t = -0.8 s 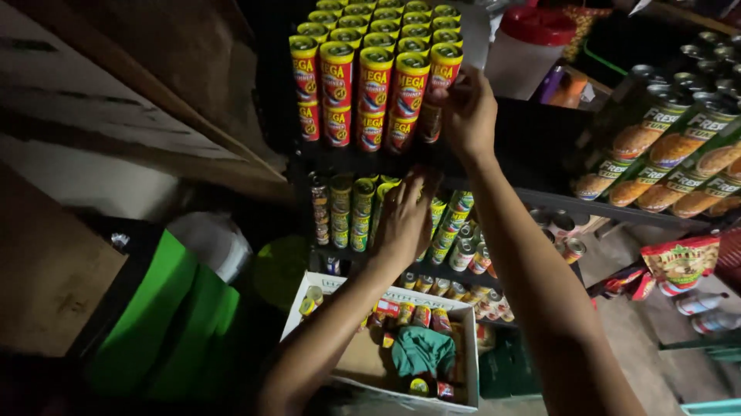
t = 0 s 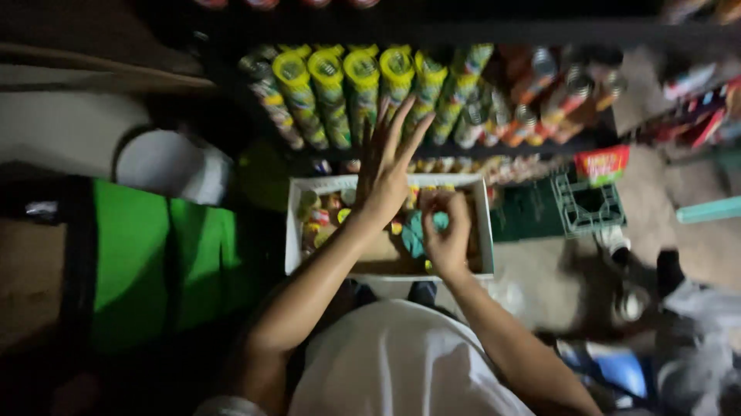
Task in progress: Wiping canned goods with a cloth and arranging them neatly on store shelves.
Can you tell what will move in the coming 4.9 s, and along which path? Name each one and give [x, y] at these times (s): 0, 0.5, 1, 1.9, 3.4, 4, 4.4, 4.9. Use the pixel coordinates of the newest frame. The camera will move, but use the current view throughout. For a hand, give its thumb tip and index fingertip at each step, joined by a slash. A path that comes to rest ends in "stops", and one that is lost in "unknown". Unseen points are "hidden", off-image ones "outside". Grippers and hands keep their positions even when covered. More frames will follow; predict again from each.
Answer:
teal wiping cloth: [416, 233] [431, 229] [426, 232] [449, 227] [397, 226] [415, 197] [416, 198] [408, 219]
red sardine can with yellow ends: [386, 192] [386, 192] [386, 192] [392, 223] hidden [401, 224] [399, 220] [403, 212]
left hand: [401, 165]/[430, 115] [367, 277]/[362, 258] [370, 261]/[374, 239] [388, 226]/[384, 223] [397, 207]/[408, 209] [390, 201]/[401, 210] [386, 193]/[402, 201] [391, 195]/[409, 202]
right hand: [426, 206]/[427, 195] [418, 252]/[437, 223] [439, 234]/[442, 226] [462, 238]/[463, 224] [411, 256]/[404, 224] [422, 226]/[409, 206] [420, 223]/[408, 206] [409, 230]/[405, 223]

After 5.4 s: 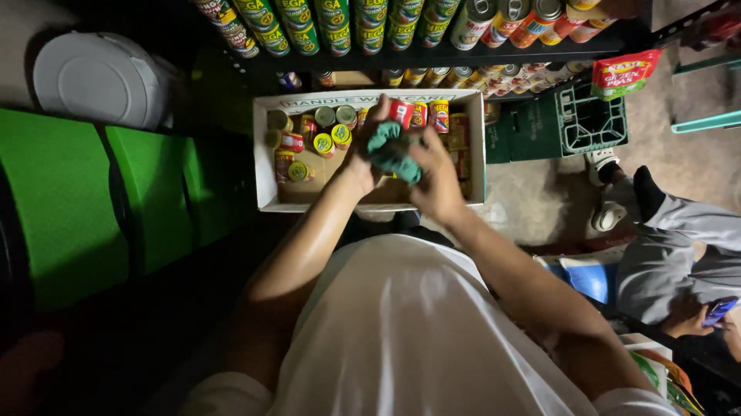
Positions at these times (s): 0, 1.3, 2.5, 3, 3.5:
teal wiping cloth: [393, 151] [431, 157] [421, 144] [432, 137] [424, 156]
left hand: [373, 106]/[398, 117] [367, 90]/[392, 94] [398, 106]/[402, 111] [398, 103]/[405, 112] [388, 98]/[389, 104]
right hand: [401, 170]/[397, 156] [423, 177]/[430, 157] [419, 158]/[419, 141] [431, 154]/[428, 136] [406, 154]/[414, 159]

